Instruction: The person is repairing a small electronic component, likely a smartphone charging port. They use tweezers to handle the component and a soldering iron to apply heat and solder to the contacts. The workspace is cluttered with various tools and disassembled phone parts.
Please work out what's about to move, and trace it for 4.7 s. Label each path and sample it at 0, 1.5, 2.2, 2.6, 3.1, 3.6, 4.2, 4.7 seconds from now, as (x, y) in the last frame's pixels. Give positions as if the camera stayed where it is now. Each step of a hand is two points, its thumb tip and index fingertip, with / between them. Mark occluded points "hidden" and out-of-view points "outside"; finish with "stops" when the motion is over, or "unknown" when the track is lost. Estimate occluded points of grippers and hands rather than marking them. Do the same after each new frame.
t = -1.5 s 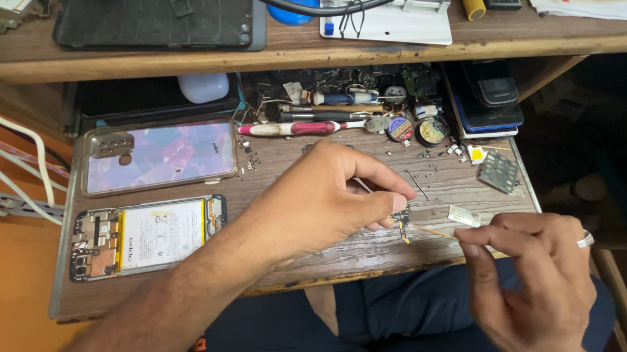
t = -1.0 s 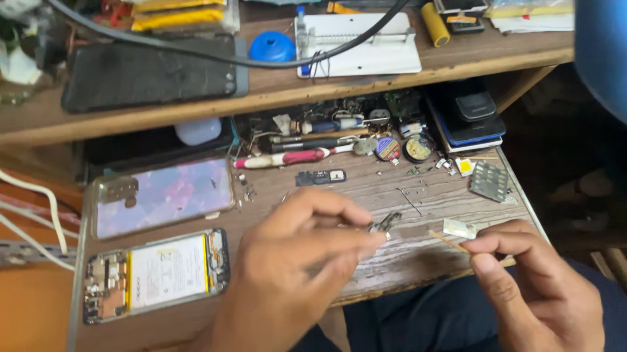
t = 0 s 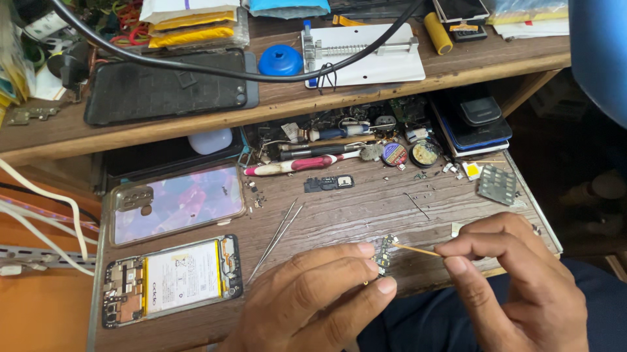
small charging circuit board: (384, 256) (383, 257) (381, 255) (359, 250) (362, 251) (360, 250) (329, 236) (299, 208)
thin wooden stick: (420, 250) (418, 258) (448, 252) (431, 251) (410, 251) (414, 256) (434, 192) (449, 144)
left hand: (374, 307)/(388, 291) (374, 311)/(388, 296) (367, 299)/(381, 289) (359, 296)/(367, 280) (355, 303)/(366, 287) (354, 310)/(364, 283) (313, 261)/(328, 248) (293, 214)/(287, 187)
right hand: (448, 261)/(447, 247) (449, 267)/(443, 258) (472, 247)/(467, 236) (476, 194)/(481, 195) (440, 260)/(444, 242) (443, 258)/(454, 248) (476, 138)/(463, 138) (459, 171)/(449, 158)

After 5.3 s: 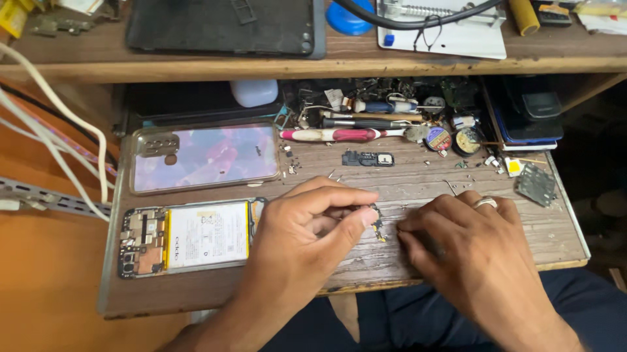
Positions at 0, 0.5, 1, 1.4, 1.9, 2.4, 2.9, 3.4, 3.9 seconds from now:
small charging circuit board: (377, 224) (382, 233) (383, 235) (382, 234) (389, 237) (390, 233) (389, 232) (383, 229) (388, 239)
tiny metal charging port: (409, 234) (400, 240) (389, 236) (380, 237) (378, 240) (364, 238) (393, 236) (417, 233) hidden
left hand: (369, 219)/(375, 198) (375, 226)/(379, 206) (374, 227)/(380, 206) (374, 229)/(381, 208) (371, 230)/(378, 211) (372, 229)/(374, 210) (377, 230)/(378, 212) (397, 246)/(381, 209) (402, 254)/(394, 219)
right hand: (409, 247)/(414, 231) (426, 245)/(419, 237) (417, 241)/(407, 238) (409, 242)/(403, 236) (408, 245)/(406, 237) (417, 246)/(408, 225) (410, 254)/(414, 225) (406, 257)/(419, 224) (407, 266)/(427, 233)

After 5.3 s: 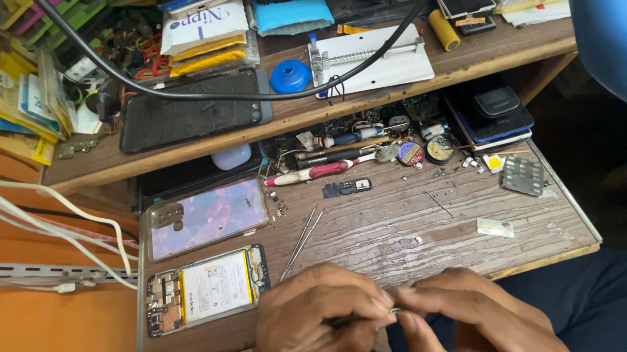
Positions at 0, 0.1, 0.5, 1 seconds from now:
small charging circuit board: (384, 313) (397, 318) (398, 321) (379, 321)
tiny metal charging port: (395, 311) (401, 319) (401, 317) (380, 317)
left hand: (387, 299)/(379, 302) (391, 326)/(377, 323) (395, 341)/(386, 324) (374, 324)/(375, 331)
right hand: (409, 304)/(414, 284) (412, 315)/(418, 278) (453, 275)/(446, 233) (487, 184)/(490, 162)

